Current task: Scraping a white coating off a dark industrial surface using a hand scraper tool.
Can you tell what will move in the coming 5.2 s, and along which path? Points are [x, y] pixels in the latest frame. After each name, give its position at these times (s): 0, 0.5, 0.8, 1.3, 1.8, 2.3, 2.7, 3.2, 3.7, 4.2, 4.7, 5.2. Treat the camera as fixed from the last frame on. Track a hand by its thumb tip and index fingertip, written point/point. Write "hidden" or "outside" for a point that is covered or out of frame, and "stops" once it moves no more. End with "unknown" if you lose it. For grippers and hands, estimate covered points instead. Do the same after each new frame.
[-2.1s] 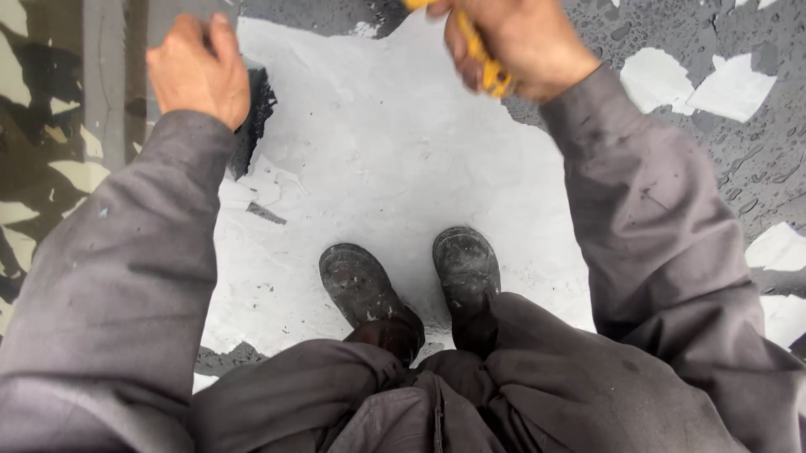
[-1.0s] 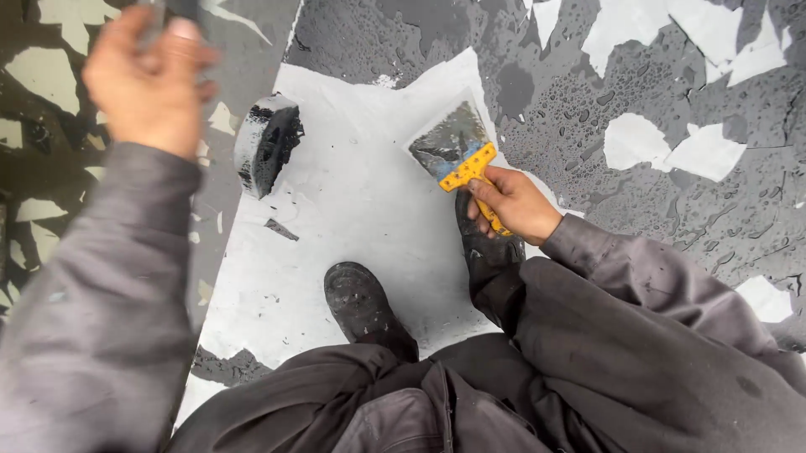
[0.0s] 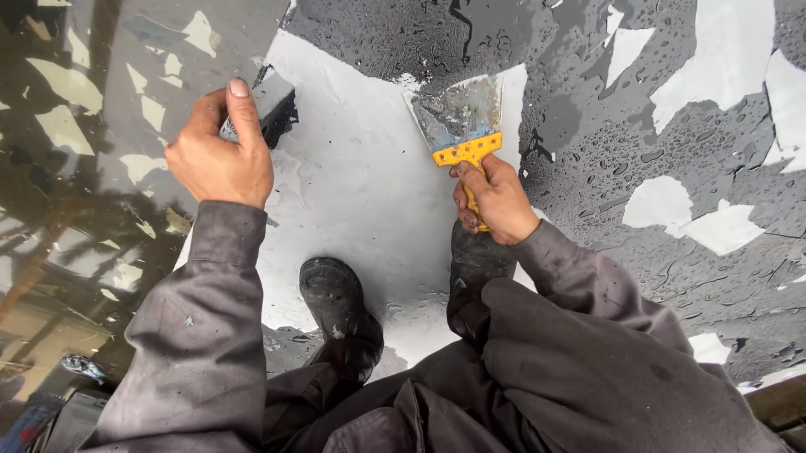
yellow-handled hand scraper: [467, 150] [492, 129] [462, 131] [433, 125] [453, 78] [434, 138] [398, 117] [394, 99] [403, 81] [368, 55] [453, 89] [440, 92]
left hand: [239, 82]/[235, 95] [238, 87]/[236, 95] [234, 86]/[232, 89] [232, 84]/[230, 94] [221, 81]/[223, 90] [233, 90]/[233, 100] [228, 89]/[230, 99] [226, 90]/[233, 102] [228, 85]/[238, 111] [229, 87]/[239, 118] [237, 91]/[241, 114] [224, 82]/[233, 103]
right hand: [463, 167]/[455, 173] [496, 149]/[488, 160] [458, 148]/[453, 157] [420, 138]/[417, 150] [446, 98]/[440, 116] [431, 151]/[425, 164] [390, 129]/[389, 148] [387, 110]/[390, 131] [396, 99]/[400, 119] [355, 65]/[357, 95] [454, 102]/[440, 121] [437, 99]/[429, 124]

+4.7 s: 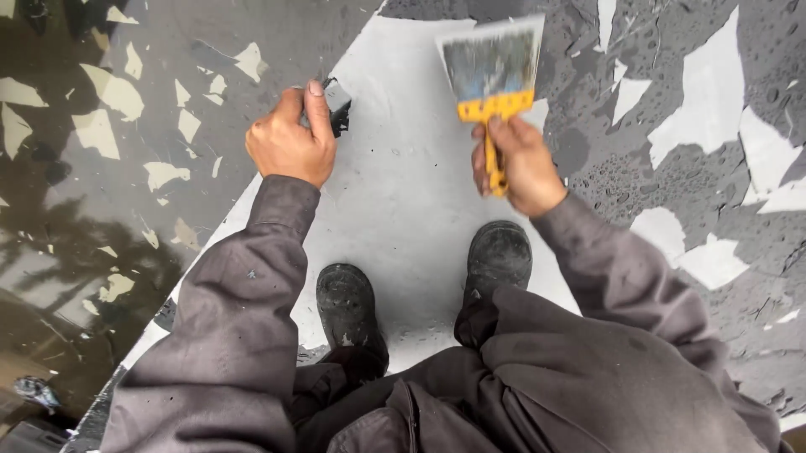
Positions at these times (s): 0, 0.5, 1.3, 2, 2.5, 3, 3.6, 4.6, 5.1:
yellow-handled hand scraper: [495, 107] [478, 112] [509, 159] [500, 150] [516, 133] [539, 3] [504, 116] [496, 132] [473, 88]
left hand: [315, 85]/[308, 107] [306, 76]/[305, 96] [305, 71]/[303, 88] [301, 71]/[301, 84] [302, 69]/[300, 80] [298, 72]/[296, 87] [303, 72]/[301, 85] [310, 79]/[310, 90] [307, 75]/[306, 90]
right hand: [495, 118]/[479, 134] [475, 117]/[464, 138] [511, 166]/[495, 183] [507, 156]/[492, 176] [522, 134]/[507, 161] [543, 9]/[528, 45] [504, 122]/[489, 143] [506, 139]/[488, 162] [472, 97]/[464, 121]

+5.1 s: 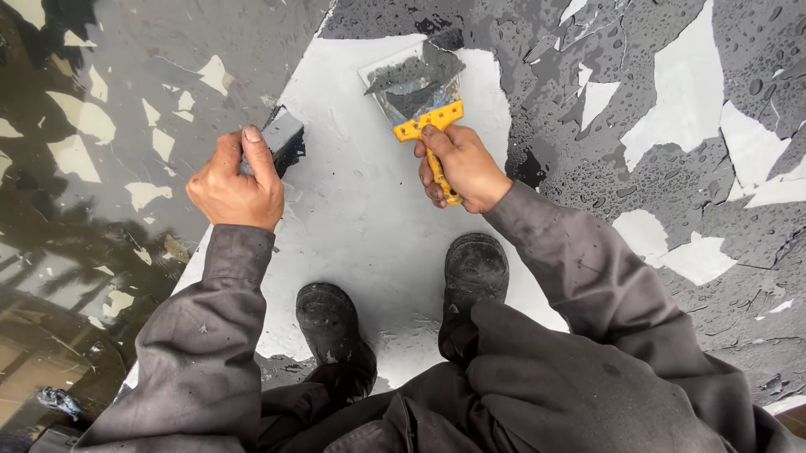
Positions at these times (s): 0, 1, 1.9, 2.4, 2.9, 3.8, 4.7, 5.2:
yellow-handled hand scraper: [428, 121] [421, 85] [352, 51] [374, 26] outside [443, 83] [303, 6] outside
left hand: [251, 129]/[254, 141] [246, 122]/[252, 148] [258, 126]/[258, 145] [248, 123]/[254, 147] [243, 133]/[251, 155] [246, 133]/[252, 147] [258, 155]/[253, 149] [250, 161]/[246, 153]
right hand: [428, 130]/[423, 153] [418, 92]/[421, 118] [344, 50]/[332, 75] [367, 24]/[354, 51] outside [442, 98]/[435, 108] [301, 6]/[343, 20] outside

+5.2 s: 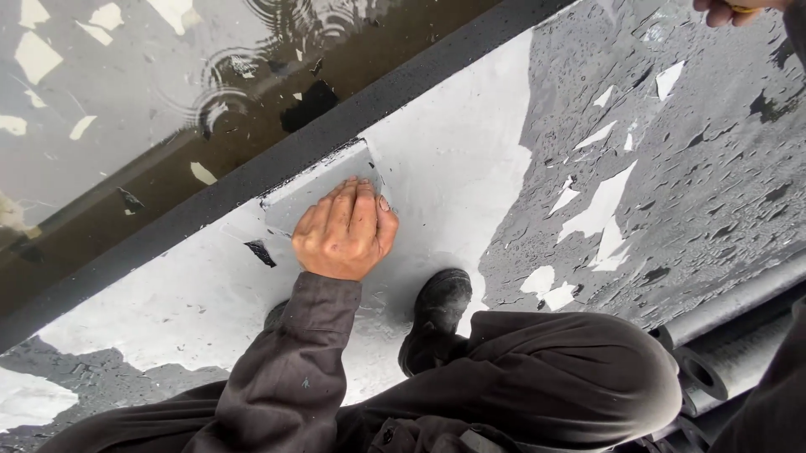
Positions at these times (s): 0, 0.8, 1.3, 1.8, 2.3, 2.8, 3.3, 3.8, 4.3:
yellow-handled hand scraper: [743, 8] [427, 101] [531, 171] [491, 220] [481, 223] [551, 151] [482, 219] [507, 216] [469, 212]
left hand: [372, 194]/[364, 183] [380, 188]/[367, 177] [389, 200]/[381, 188] [367, 179]/[366, 179] [366, 182]/[366, 179] [364, 180]/[363, 177] [367, 188]/[368, 183] [354, 181]/[344, 172] [380, 188]/[359, 149]
right hand: [717, 2]/[707, 33] [425, 120]/[447, 133] [528, 189]/[517, 200] [495, 229]/[475, 238] [485, 228]/[466, 233] [547, 161]/[535, 166] [480, 230]/[462, 233] [498, 232]/[481, 227] [461, 229]/[446, 230]

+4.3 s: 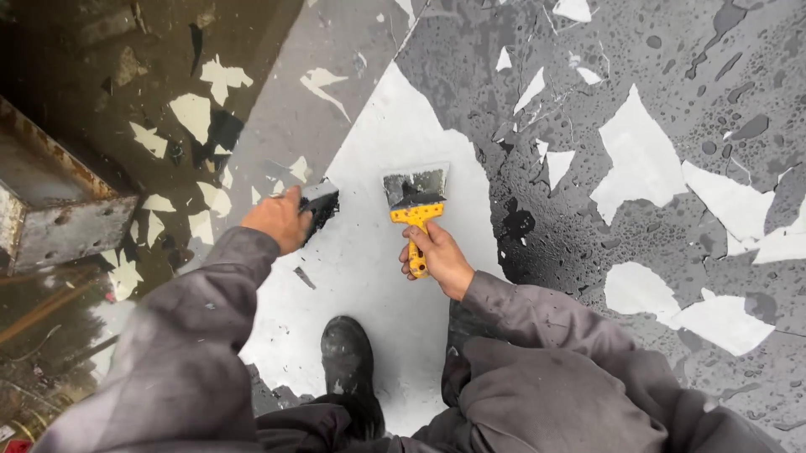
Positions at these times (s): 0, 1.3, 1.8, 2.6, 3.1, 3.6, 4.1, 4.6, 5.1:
yellow-handled hand scraper: [417, 213] [369, 206] [360, 181] [384, 222] [379, 234] [412, 205] [383, 251] [387, 245] [380, 267]
left hand: [307, 212]/[295, 196] [290, 256]/[293, 231] [289, 258]/[296, 234] [286, 258]/[298, 238] [368, 232]/[378, 240] [401, 197]/[410, 213] [381, 229]/[383, 250] [392, 226]/[383, 240] [381, 250]/[376, 266]
right hand: [413, 229]/[407, 237] [358, 210]/[350, 216] [349, 179]/[339, 183] [375, 230]/[364, 231] [371, 241]/[364, 234] [407, 209]/[400, 205] [373, 257]/[359, 254] [374, 246]/[360, 247] [373, 275]/[361, 277]

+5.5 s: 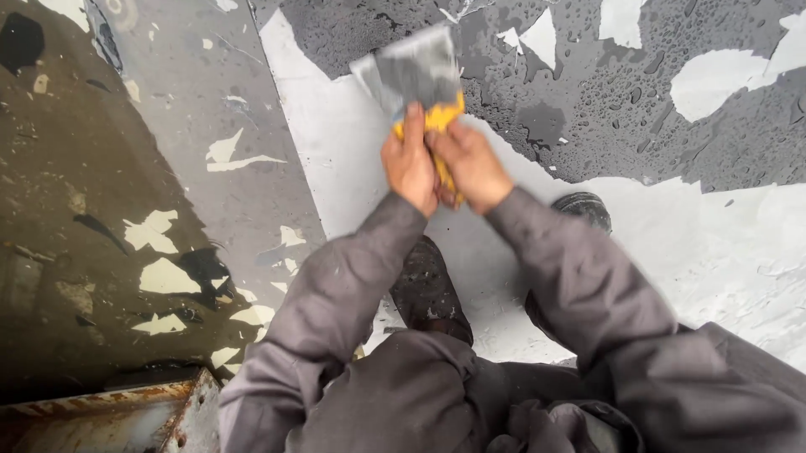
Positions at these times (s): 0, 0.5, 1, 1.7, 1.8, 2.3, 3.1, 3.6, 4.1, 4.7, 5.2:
yellow-handled hand scraper: [429, 118] [428, 170] [408, 90] [412, 134] [409, 134] [400, 146] [398, 116] [406, 156] [364, 98] [416, 148] [381, 179]
left hand: [407, 118]/[429, 127] [416, 148]/[441, 165] [388, 81]/[423, 106] [397, 112]/[428, 130] [395, 116]/[427, 135] [395, 135]/[401, 141] [381, 95]/[397, 107] [391, 149]/[410, 161] [341, 76]/[361, 88] outside/[227, 4] outside/[293, 5]
right hand: [432, 137]/[427, 150] [429, 182]/[422, 198] [412, 122]/[405, 139] [414, 148]/[406, 168] [410, 149]/[404, 169] [401, 163]/[392, 171] [394, 126]/[384, 130] [410, 181]/[404, 191] [361, 115]/[349, 127] [416, 169]/[403, 180] [382, 200]/[375, 213]

